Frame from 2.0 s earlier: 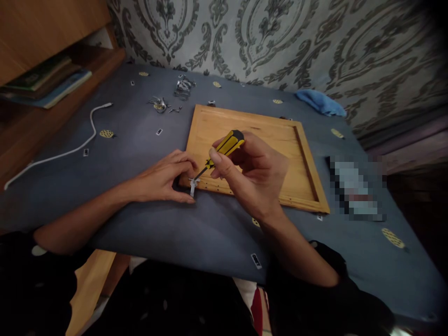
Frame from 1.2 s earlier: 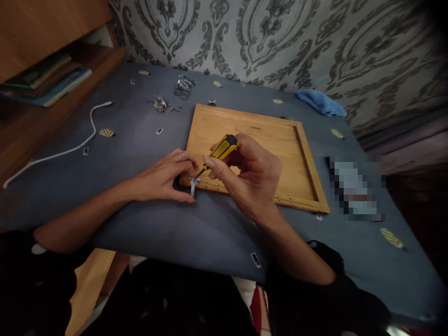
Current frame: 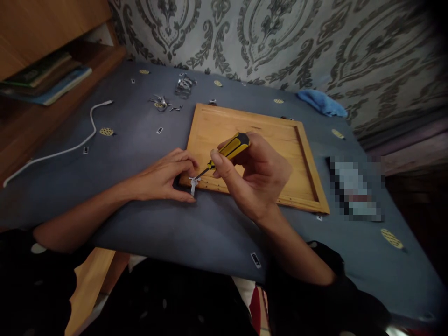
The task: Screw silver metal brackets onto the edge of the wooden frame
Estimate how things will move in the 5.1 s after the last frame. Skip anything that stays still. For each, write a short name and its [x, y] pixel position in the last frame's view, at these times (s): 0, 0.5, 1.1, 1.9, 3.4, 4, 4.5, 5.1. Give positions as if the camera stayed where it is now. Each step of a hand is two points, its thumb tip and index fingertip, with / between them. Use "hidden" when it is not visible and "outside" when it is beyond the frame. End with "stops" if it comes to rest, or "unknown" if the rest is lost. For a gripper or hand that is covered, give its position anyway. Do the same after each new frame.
yellow and black screwdriver: [225, 152] [221, 154] [219, 154] [221, 151] [232, 149] stops
left hand: [197, 200]/[191, 181] [197, 201]/[192, 181] [197, 201]/[192, 181] [197, 201]/[190, 182] [203, 198]/[196, 178] [205, 196]/[197, 178] [203, 198]/[196, 178] [204, 200]/[196, 177]
right hand: [208, 154]/[224, 167] [204, 156]/[219, 164] [201, 158]/[214, 164] [204, 155]/[215, 161] [222, 150]/[225, 158] [222, 150]/[227, 158] [224, 147]/[231, 163] [225, 147]/[235, 165]

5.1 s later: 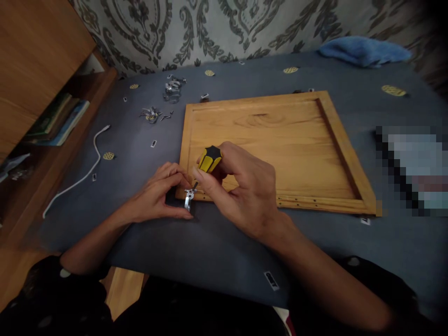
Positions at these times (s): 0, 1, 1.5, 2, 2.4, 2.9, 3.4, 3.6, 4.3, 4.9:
small silver screw: hidden hidden hidden hidden hidden hidden [183, 180] [187, 189] [191, 193] [191, 194]
left hand: [195, 217]/[189, 191] [145, 133]/[155, 123] [152, 131]/[163, 121] [160, 129]/[163, 124] [161, 126]/[165, 130] [159, 130]/[161, 131] [182, 181]/[181, 180] [188, 188]/[186, 188] [193, 194]/[191, 195] [192, 195]/[191, 195]
right hand: [194, 166]/[211, 183] [196, 163]/[205, 177] [197, 163]/[205, 176] [197, 163]/[205, 177] [197, 163]/[206, 177] [194, 164]/[206, 174] [195, 163]/[215, 178] [195, 163]/[221, 181] stops

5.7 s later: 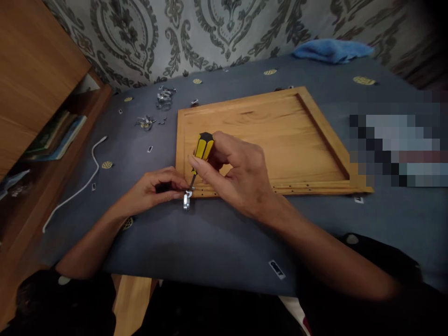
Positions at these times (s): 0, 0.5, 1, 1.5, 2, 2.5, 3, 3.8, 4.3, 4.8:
yellow and black screwdriver: [201, 154] [201, 153] [199, 158] [194, 162] [198, 161] [197, 161] [197, 162] [199, 158] stops
small silver screw: [188, 191] hidden hidden hidden hidden hidden [181, 213] [179, 211] [181, 190] [187, 190]
left hand: [184, 196]/[189, 189] [192, 214]/[192, 187] [195, 213]/[188, 194] [194, 214]/[183, 196] [194, 214]/[186, 195] [195, 214]/[187, 193] [167, 206]/[178, 207] [177, 212]/[176, 215] [180, 190]/[180, 194] [187, 191]/[187, 195]
right hand: [187, 157]/[213, 171] [188, 158]/[208, 171] [185, 161]/[198, 168] [182, 164]/[188, 168] [186, 163]/[192, 167] [185, 163]/[199, 172] [185, 166]/[195, 169] [186, 162]/[199, 168] [184, 163]/[199, 171] [189, 161]/[204, 171]

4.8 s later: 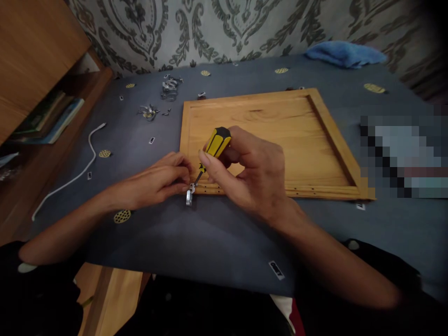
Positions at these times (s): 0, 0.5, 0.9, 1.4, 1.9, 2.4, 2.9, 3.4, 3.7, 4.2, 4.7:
yellow and black screwdriver: [213, 150] [213, 150] [215, 149] [213, 151] [224, 143] [214, 151] [211, 155] [197, 158] [175, 158] [170, 154] [172, 153]
left hand: [191, 187]/[190, 191] [192, 186]/[190, 189] [194, 178]/[190, 185] [196, 211]/[194, 184] stops
right hand: [199, 154]/[215, 166] [201, 155]/[215, 165] [196, 155]/[216, 166] [196, 153]/[214, 167] [205, 143]/[217, 156] [198, 153]/[216, 165] [194, 157]/[209, 166] [173, 171]/[184, 151] [148, 169]/[174, 169] [147, 165]/[169, 162] [142, 166]/[174, 156]

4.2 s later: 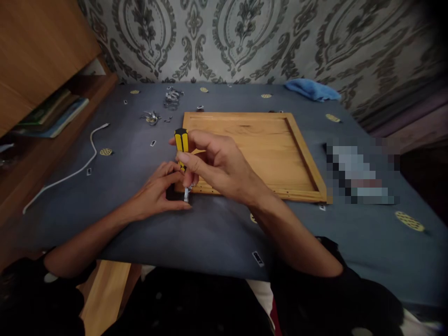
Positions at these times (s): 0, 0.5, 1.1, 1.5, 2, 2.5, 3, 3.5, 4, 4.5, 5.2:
yellow and black screwdriver: [183, 152] [185, 151] [211, 139] [203, 145] [201, 148] [198, 149] [200, 150] [218, 141] [209, 147] [207, 144] [203, 146]
right hand: [167, 158]/[180, 159] [165, 158]/[184, 155] [191, 135]/[205, 147] [186, 144]/[200, 155] [182, 148]/[200, 157] [182, 146]/[201, 156] [181, 152]/[199, 157] [199, 132]/[205, 139] [191, 137]/[204, 150] [194, 137]/[204, 152] [192, 143]/[199, 153]

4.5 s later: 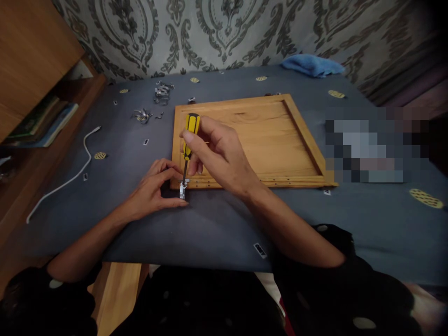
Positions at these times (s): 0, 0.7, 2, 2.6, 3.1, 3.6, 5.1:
right hand: [173, 131]/[190, 146] [171, 137]/[186, 147] [178, 130]/[189, 138] [177, 130]/[189, 141] [172, 135]/[190, 148] [169, 140]/[184, 151] [164, 152]/[183, 151]

